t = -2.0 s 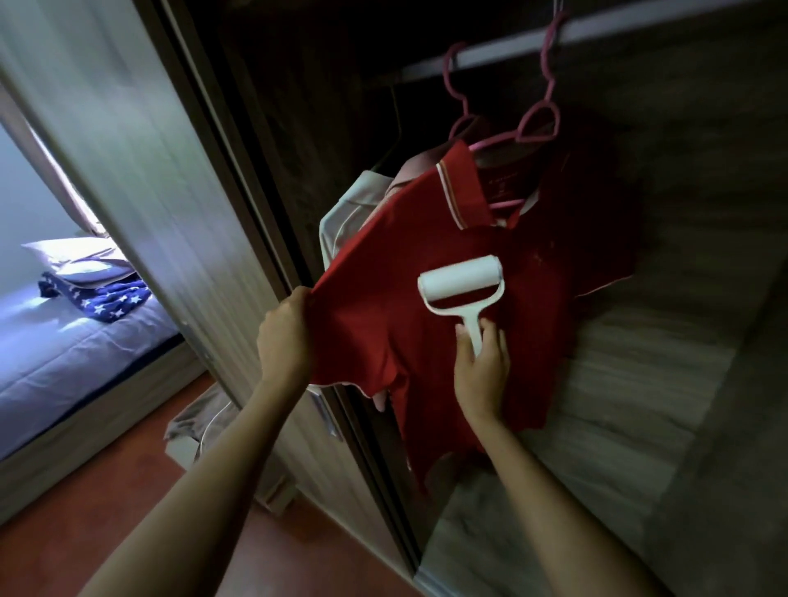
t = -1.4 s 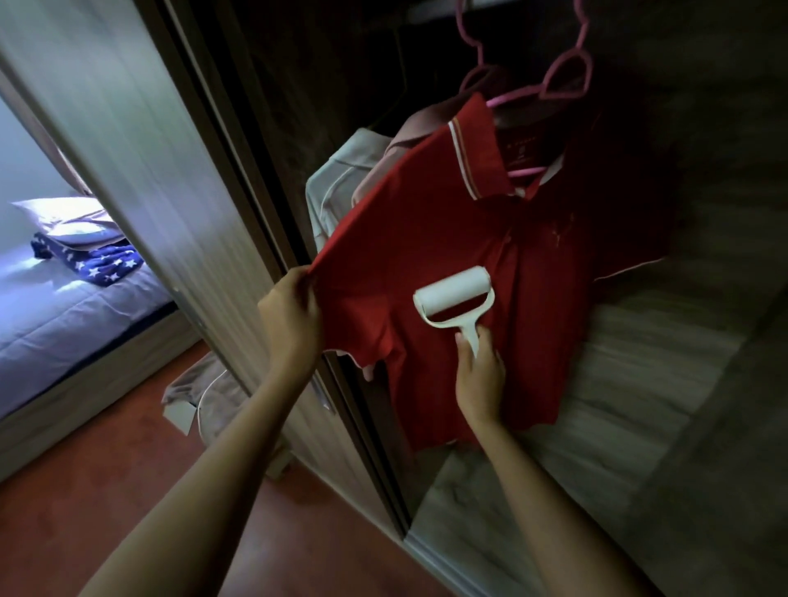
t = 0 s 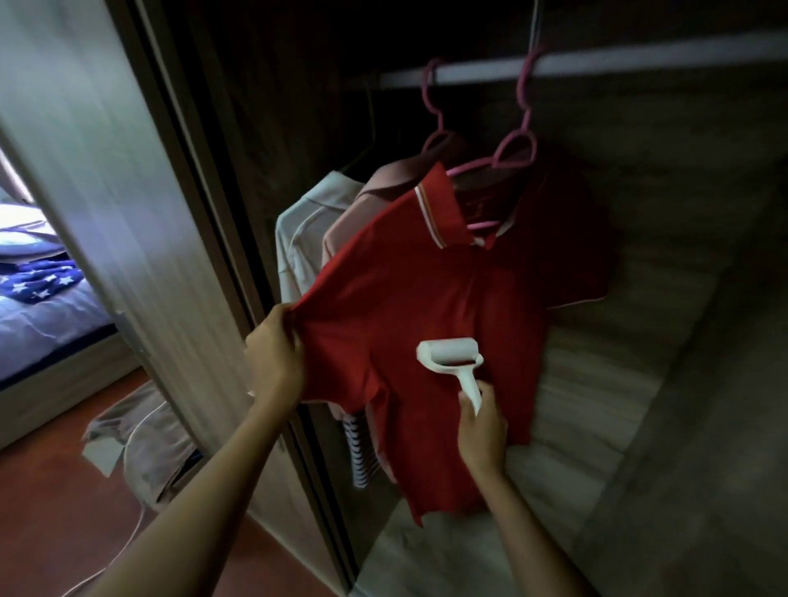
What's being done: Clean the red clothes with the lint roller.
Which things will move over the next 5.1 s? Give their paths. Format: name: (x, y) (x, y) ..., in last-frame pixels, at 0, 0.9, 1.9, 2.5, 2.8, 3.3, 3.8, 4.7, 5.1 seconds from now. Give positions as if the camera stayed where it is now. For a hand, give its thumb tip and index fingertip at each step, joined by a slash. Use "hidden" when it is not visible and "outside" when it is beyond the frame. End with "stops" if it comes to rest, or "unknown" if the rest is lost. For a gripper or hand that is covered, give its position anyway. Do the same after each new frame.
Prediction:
white lint roller: (453, 362) (518, 255) (508, 298) (479, 354) (471, 419) (446, 413) (417, 426) (488, 434) (489, 428)
red polo shirt with white trim: (443, 322) (430, 320) (432, 325) (425, 302) (427, 303) (438, 309) (441, 309) (450, 323) (452, 337)
left hand: (283, 328)/(294, 305) (287, 317)/(305, 287) (309, 307)/(288, 275) (305, 311)/(287, 278) (300, 327)/(290, 277) (320, 327)/(300, 284) (329, 326)/(309, 289) (332, 347)/(323, 308) (355, 375)/(344, 319)
right hand: (466, 394)/(471, 383) (514, 296)/(520, 287) (510, 338)/(516, 326) (481, 387)/(485, 376) (474, 448)/(482, 438) (453, 448)/(462, 434) (423, 459)/(433, 443) (494, 462)/(503, 458) (498, 465)/(508, 457)

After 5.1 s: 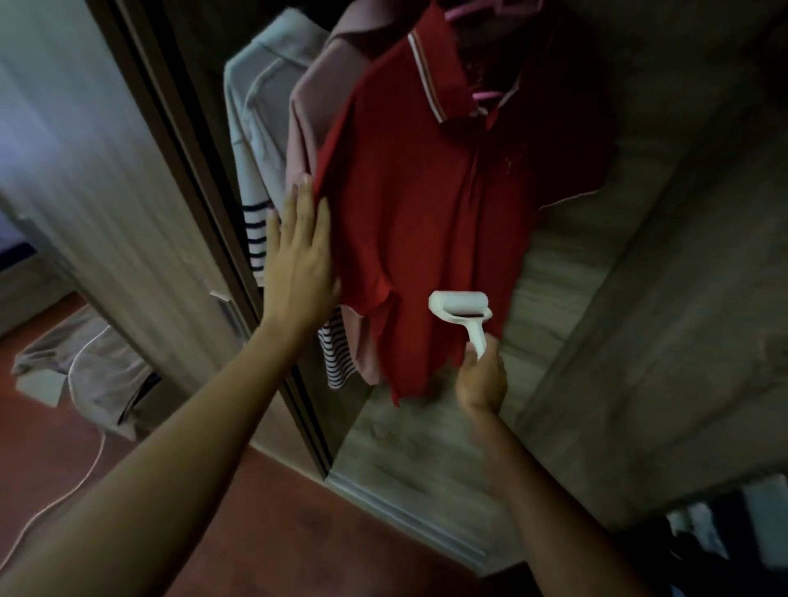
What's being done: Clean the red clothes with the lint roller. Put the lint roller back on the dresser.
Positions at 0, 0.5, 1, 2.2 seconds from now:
white lint roller: (463, 314) (482, 341) outside hidden
red polo shirt with white trim: (443, 203) (397, 231) (374, 287) hidden
left hand: (335, 258)/(319, 193) (354, 313)/(376, 264) outside unknown
right hand: (472, 345)/(479, 338) (492, 392)/(500, 404) unknown

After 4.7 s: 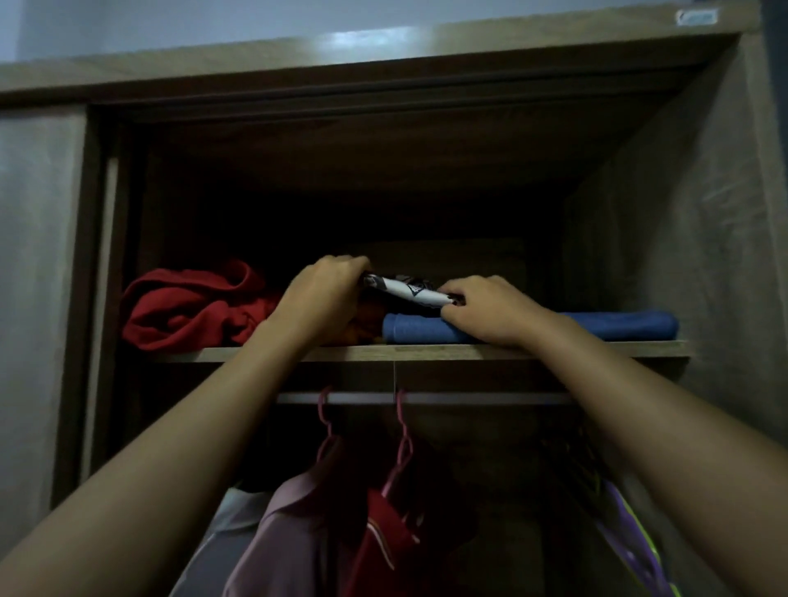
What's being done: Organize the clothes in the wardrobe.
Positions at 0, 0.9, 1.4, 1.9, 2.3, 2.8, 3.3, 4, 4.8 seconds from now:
folded black-and-white patterned cloth: (412, 291) (515, 299) (498, 310) (508, 307) (497, 308) (514, 300) stops
red polo shirt with yellow trim: (197, 310) (197, 310) (197, 310) (197, 310) (197, 310) (228, 314) (230, 310) (158, 309) outside
left hand: (362, 281)/(368, 271) (440, 307)/(451, 308) (459, 300)/(450, 321) (446, 303)/(443, 324) (434, 290)/(417, 284) (264, 339)/(238, 272) (237, 310)/(217, 271) (231, 257)/(208, 203) outside/(317, 592)
right hand: (440, 308)/(432, 297) (586, 291)/(545, 291) (536, 296)/(546, 314) (537, 287)/(543, 309) (509, 284)/(511, 276) (289, 298)/(298, 269) (307, 320)/(307, 326) (229, 269)/(273, 253) outside

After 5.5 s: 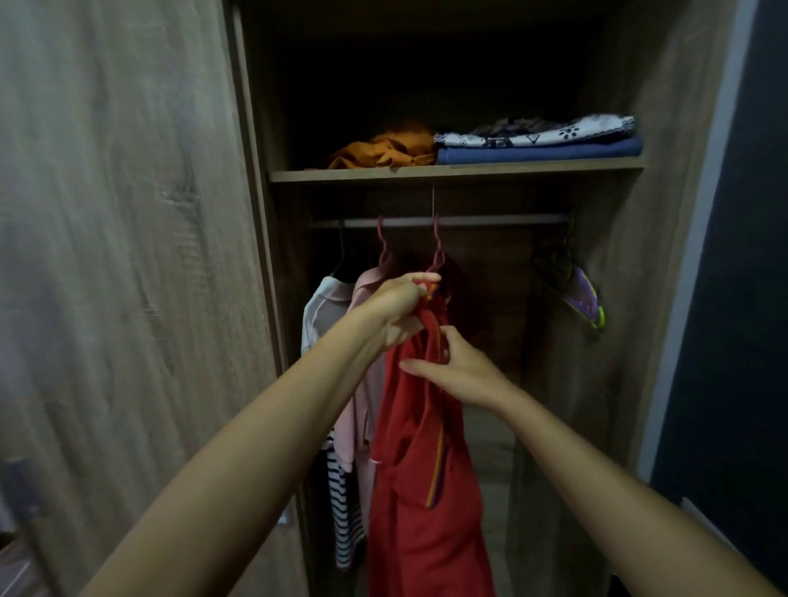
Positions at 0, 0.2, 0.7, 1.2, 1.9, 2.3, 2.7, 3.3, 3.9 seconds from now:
red polo shirt with yellow trim: (425, 474) (415, 464) (421, 435) (426, 440) (406, 423) (437, 394) (441, 340) (448, 323) (445, 326)
purple plastic hanger: (575, 283) (575, 283) (575, 283) (575, 283) (575, 283) (575, 283) (567, 289) (556, 296) (543, 267)
left hand: (417, 293)/(441, 283) (415, 306)/(438, 293) (355, 296)/(343, 291) (359, 304)/(361, 300) (371, 279)/(360, 300) (410, 274)/(407, 286) (456, 256)/(450, 263) (457, 251)/(455, 259) (449, 250)/(446, 258)
right hand: (406, 364)/(424, 338) (446, 339)/(427, 329) (469, 341)/(452, 335) (487, 329)/(475, 316) (493, 310)/(491, 305) (517, 324)/(508, 323) (552, 267)/(551, 257) (554, 252)/(554, 250) (533, 240)/(537, 242)

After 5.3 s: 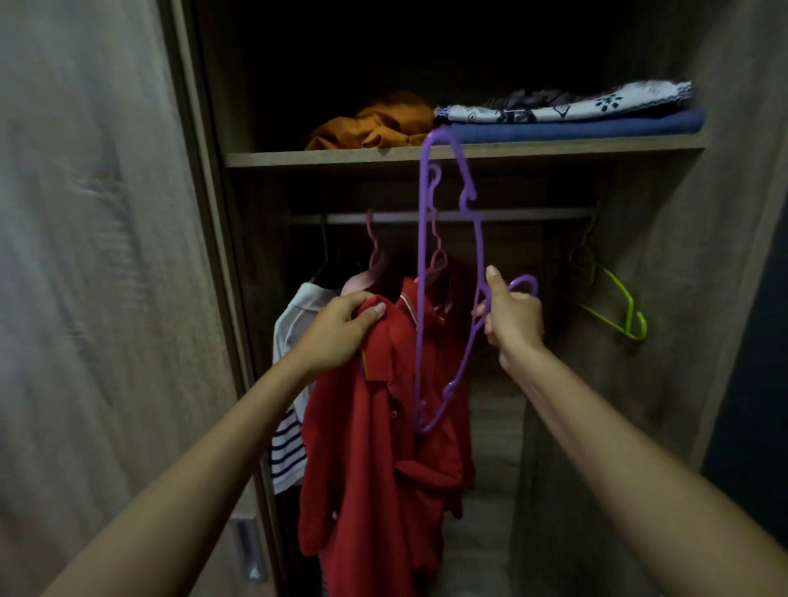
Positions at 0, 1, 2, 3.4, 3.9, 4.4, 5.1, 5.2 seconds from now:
red polo shirt with yellow trim: (376, 462) (369, 458) (378, 482) (530, 431) (495, 398) (495, 394) (492, 406) (492, 406)
purple plastic hanger: (453, 283) (457, 350) (429, 354) (491, 265) (493, 244) stops
left hand: (382, 304)/(386, 317) (317, 285)/(332, 286) (398, 308)/(400, 291) (435, 311)/(424, 274) (436, 328)/(432, 274) (431, 327)/(426, 277) (418, 351)/(419, 297) (416, 353)/(418, 299)
right hand: (493, 267)/(477, 310) (470, 302)/(492, 319) (418, 300)/(441, 308) (485, 297)/(483, 290) (485, 273)/(484, 273) (482, 272)/(481, 273) (507, 335)/(515, 285) (506, 343)/(511, 290)

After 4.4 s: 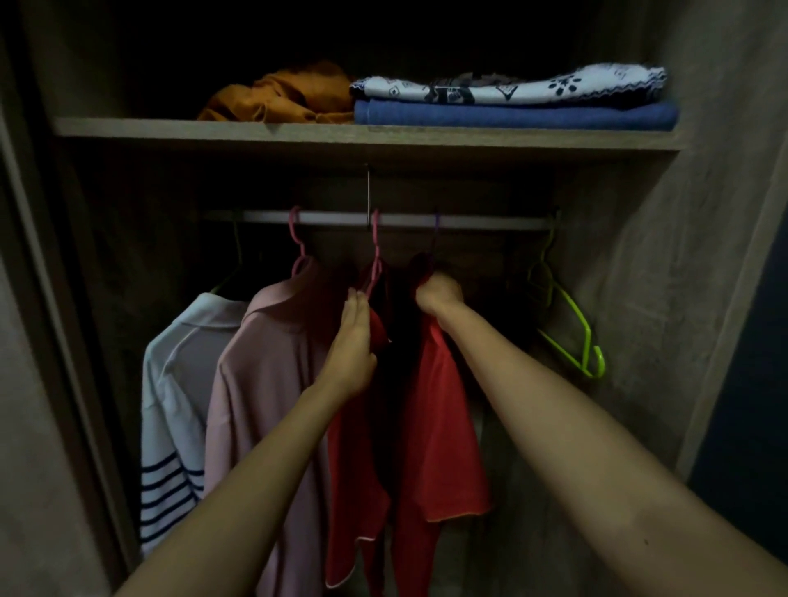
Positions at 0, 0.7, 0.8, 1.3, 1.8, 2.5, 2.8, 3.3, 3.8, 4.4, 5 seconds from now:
red polo shirt with yellow trim: (437, 431) (429, 452) (428, 451) (465, 397) stops
orange garment: (283, 98) (283, 98) (283, 98) (283, 98) (275, 114) (193, 140) (260, 434) outside outside outside (296, 537)
left hand: (358, 353)/(356, 291) (336, 384)/(342, 317) (333, 388)/(340, 319) (301, 171)/(278, 74) (250, 119)/(255, 137) (121, 79)/(145, 131) (186, 386)/(211, 343) (268, 536)/(255, 529) (212, 541)/(200, 545) (285, 437)/(338, 478) (329, 400)/(349, 403)
right hand: (425, 288)/(426, 289) (444, 368)/(455, 309) (442, 378)/(451, 314) (314, 124)/(316, 64) (262, 115)/(295, 95) (153, 104)/(182, 137) (278, 379)/(268, 405) (313, 543)/(320, 532) (409, 495)/(418, 480) (348, 525)/(317, 482) (352, 462)/(423, 384)

